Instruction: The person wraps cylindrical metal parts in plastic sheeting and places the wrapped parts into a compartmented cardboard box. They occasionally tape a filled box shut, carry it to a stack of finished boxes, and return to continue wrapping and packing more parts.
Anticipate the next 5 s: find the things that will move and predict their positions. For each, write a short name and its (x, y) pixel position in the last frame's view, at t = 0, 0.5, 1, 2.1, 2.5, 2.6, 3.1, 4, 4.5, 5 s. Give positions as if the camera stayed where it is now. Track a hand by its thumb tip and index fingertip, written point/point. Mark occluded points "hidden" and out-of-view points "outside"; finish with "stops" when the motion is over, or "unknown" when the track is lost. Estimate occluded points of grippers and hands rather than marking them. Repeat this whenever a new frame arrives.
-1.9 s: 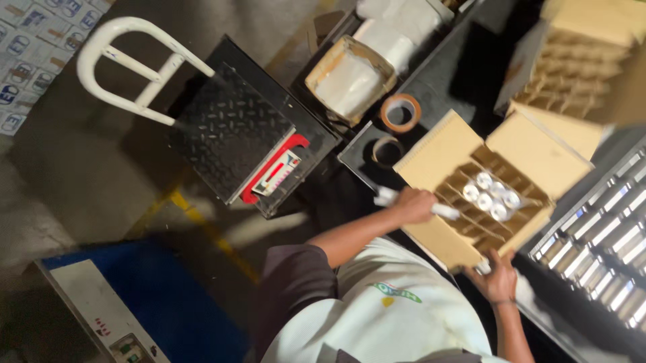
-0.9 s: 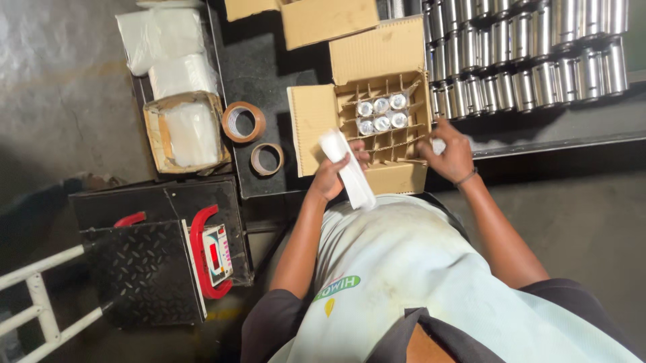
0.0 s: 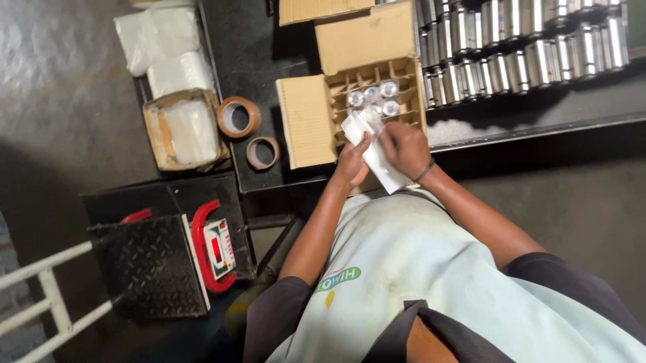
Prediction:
folded stack of white plastic bags: (373, 153) (381, 144) (355, 144) (338, 170) (356, 159) (368, 159) (341, 148) (384, 150) (336, 174) (344, 154)
clear plastic bag: (371, 123) (412, 130) (394, 129) (371, 137) hidden hidden hidden hidden hidden hidden
clear plastic bag: hidden hidden hidden hidden hidden (372, 134) (369, 127) (365, 147) (340, 158) (341, 161)
steel cylinder: hidden hidden hidden hidden hidden hidden hidden (376, 149) (355, 147) (341, 161)
left hand: (365, 129)/(373, 120) (405, 131)/(401, 128) (386, 131)/(372, 124) (349, 154)/(339, 139) (357, 145)/(359, 134) (363, 137)/(368, 128) (371, 137)/(363, 134) (396, 124)/(400, 120) (330, 145)/(335, 151) (347, 138)/(351, 131)
right hand: (382, 130)/(386, 129) (408, 145)/(408, 104) (412, 128)/(419, 100) (382, 164)/(384, 138) (373, 151)/(377, 144) (385, 131)/(388, 133) (428, 116)/(442, 96) (403, 123)/(397, 115) (363, 137)/(353, 124) (362, 140)/(361, 129)

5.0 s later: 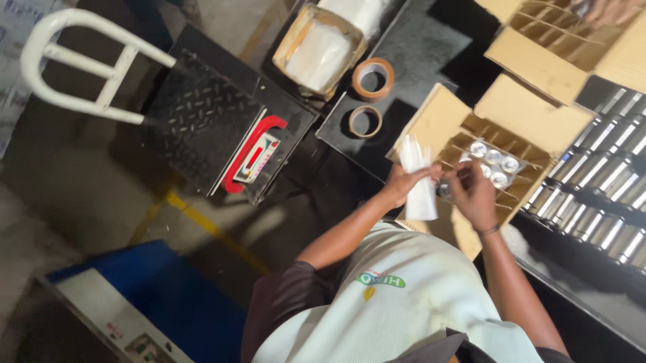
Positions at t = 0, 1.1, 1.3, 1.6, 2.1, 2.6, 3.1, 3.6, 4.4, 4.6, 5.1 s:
folded stack of white plastic bags: (418, 179) (486, 188) (484, 189) (436, 179) (403, 189) (443, 185) (459, 169) (476, 204) (426, 192) (427, 177) (439, 159)
clear plastic bag: hidden (507, 190) (514, 179) (463, 196) (441, 168) (438, 167) (435, 166) stops
steel cylinder: hidden (609, 233) (513, 211) (464, 203) (441, 168) (438, 167) (435, 166) stops
clear plastic bag: hidden hidden hidden hidden hidden (472, 215) (487, 190) (469, 172) hidden hidden hidden
steel cylinder: hidden hidden hidden hidden hidden hidden outside (480, 188) hidden hidden hidden
clear plastic bag: hidden hidden hidden hidden hidden hidden hidden hidden (453, 165) (464, 199) (462, 167)
left hand: (434, 171)/(440, 168) (492, 197)/(485, 190) (494, 200)/(494, 191) (454, 164)/(457, 168) (418, 178)/(424, 178) (462, 184)/(463, 181) (468, 181)/(458, 178) (472, 197)/(478, 194) (434, 171)/(441, 169) (453, 174)/(450, 170) (456, 165)/(444, 163)
right hand: (444, 182)/(450, 175) (600, 250)/(592, 252) (517, 228)/(521, 220) (471, 191)/(464, 181) (437, 168)/(445, 157) (489, 207)/(498, 206) outside (480, 206)/(487, 198) (459, 180)/(462, 182) (482, 197)/(493, 195) (561, 170)/(584, 184)

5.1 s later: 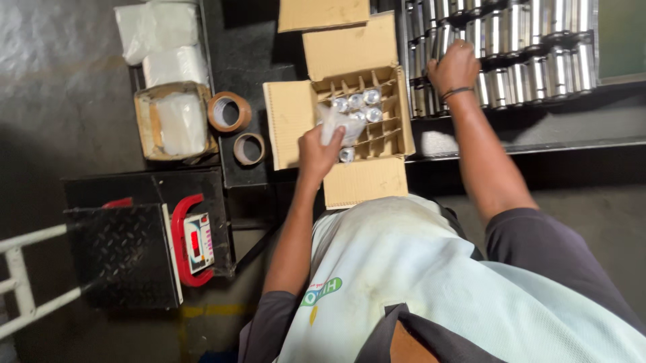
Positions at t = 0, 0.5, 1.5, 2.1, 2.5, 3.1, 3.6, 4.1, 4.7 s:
folded stack of white plastic bags: (327, 133) (371, 140) (320, 176) (328, 158) (337, 132) (350, 134) (331, 132) (344, 140) (313, 179)
clear plastic bag: (345, 127) (338, 130) (328, 116) (322, 103) stops
steel cylinder: (442, 45) (360, 132) (328, 116) (322, 103) stops
clear plastic bag: hidden hidden hidden (359, 139) (359, 120) (371, 125) (350, 111) (335, 124) (327, 75)
steel cylinder: hidden hidden hidden hidden hidden (500, 32) (367, 139) (350, 132) (337, 81)
left hand: (341, 128)/(335, 132) (367, 134)/(369, 134) (320, 154)/(323, 151) (341, 134)/(336, 132) (351, 133)/(347, 134) (361, 130)/(356, 128) (340, 131)/(342, 131) (349, 139)/(350, 136) (310, 157)/(311, 157)
right hand: (428, 61)/(453, 58) (377, 136)/(372, 127) (319, 104)/(317, 92) (369, 126)/(375, 122) (432, 108)/(452, 74) (481, 56)/(496, 65) (372, 155)/(372, 131) (360, 137)/(359, 118) (335, 96)/(344, 75)

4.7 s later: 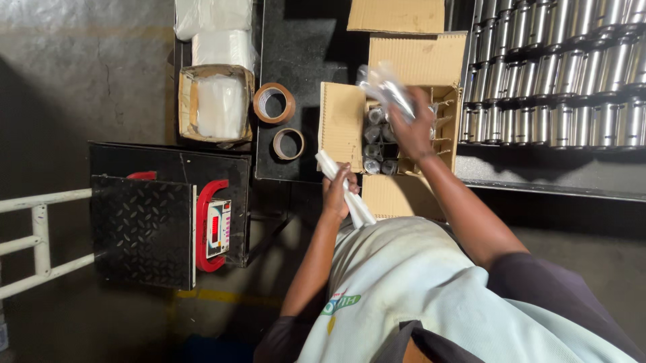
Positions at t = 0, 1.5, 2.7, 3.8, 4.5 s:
folded stack of white plastic bags: (345, 190) (383, 142) (347, 190) (392, 151) (380, 149)
clear plastic bag: (385, 91) (371, 97) stops
steel cylinder: (394, 98) (371, 97) stops
clear plastic bag: hidden (408, 133) (385, 95) stops
steel cylinder: hidden (435, 149) (385, 95) stops
left hand: (347, 167)/(346, 167) (401, 144)/(400, 140) (352, 169)/(353, 166) (403, 154)/(401, 153) (389, 149)/(380, 151)
right hand: (386, 111)/(398, 92) (455, 153)/(448, 153) (376, 91)/(385, 85) (410, 166)/(408, 139) (509, 88)/(532, 102)

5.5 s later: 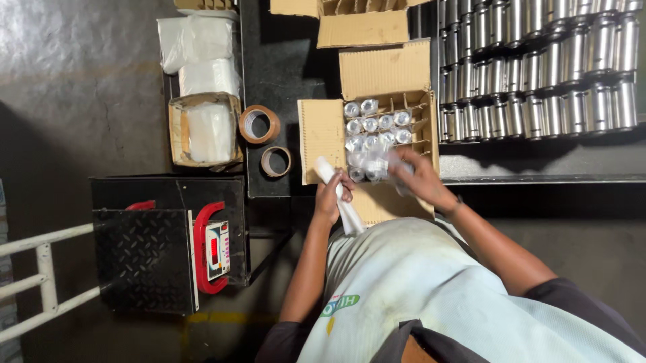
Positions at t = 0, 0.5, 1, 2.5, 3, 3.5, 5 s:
folded stack of white plastic bags: (339, 196) (342, 200) (352, 179) (347, 193) (367, 183) (370, 154) (338, 188)
clear plastic bag: (378, 163) (382, 103) stops
steel cylinder: (389, 164) (382, 103) stops
clear plastic bag: hidden hidden hidden hidden (384, 156) (388, 155) (368, 170)
left hand: (340, 170)/(343, 175) (343, 179)/(346, 178) (366, 158)/(365, 154) (348, 168)/(350, 170) (363, 162)/(366, 155) (385, 158)/(377, 159) (346, 165)/(345, 163)
right hand: (391, 165)/(388, 158) (387, 100)/(391, 86) (396, 154)/(401, 154) (379, 173)/(380, 146) (387, 160)/(387, 157) (461, 154)/(480, 137) (375, 175)/(383, 167)

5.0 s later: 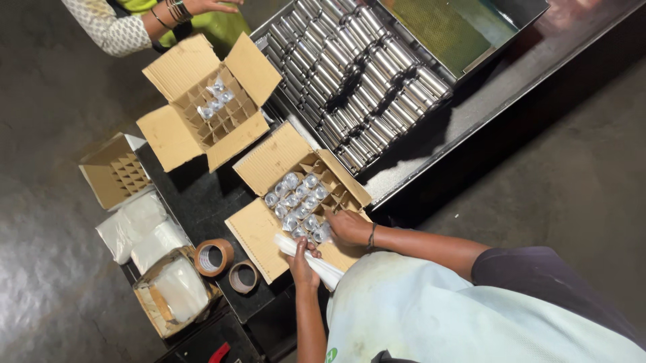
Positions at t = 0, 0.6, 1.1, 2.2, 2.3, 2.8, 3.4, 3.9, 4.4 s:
folded stack of white plastic bags: (311, 262) (316, 241) (330, 230) (314, 214) (321, 210) (320, 228) (315, 256) (309, 256) (329, 222)
clear plastic bag: hidden hidden (341, 217) (320, 193) (320, 187) (351, 212) (341, 215) (341, 215) hidden
left hand: (304, 239)/(303, 239) (304, 230)/(302, 221) (338, 212)/(335, 210) (323, 206)/(321, 201) (326, 205)/(320, 197) (316, 208)/(322, 211) (306, 233)/(305, 234) (301, 234)/(301, 235) (319, 213)/(317, 204)
right hand: (331, 232)/(334, 220) (321, 227)/(324, 221) (346, 218)/(334, 199) (356, 213)/(349, 197) (353, 211)/(346, 196) (361, 203)/(351, 198) (359, 211)/(343, 193) (363, 151)/(366, 117) (337, 209)/(337, 201)

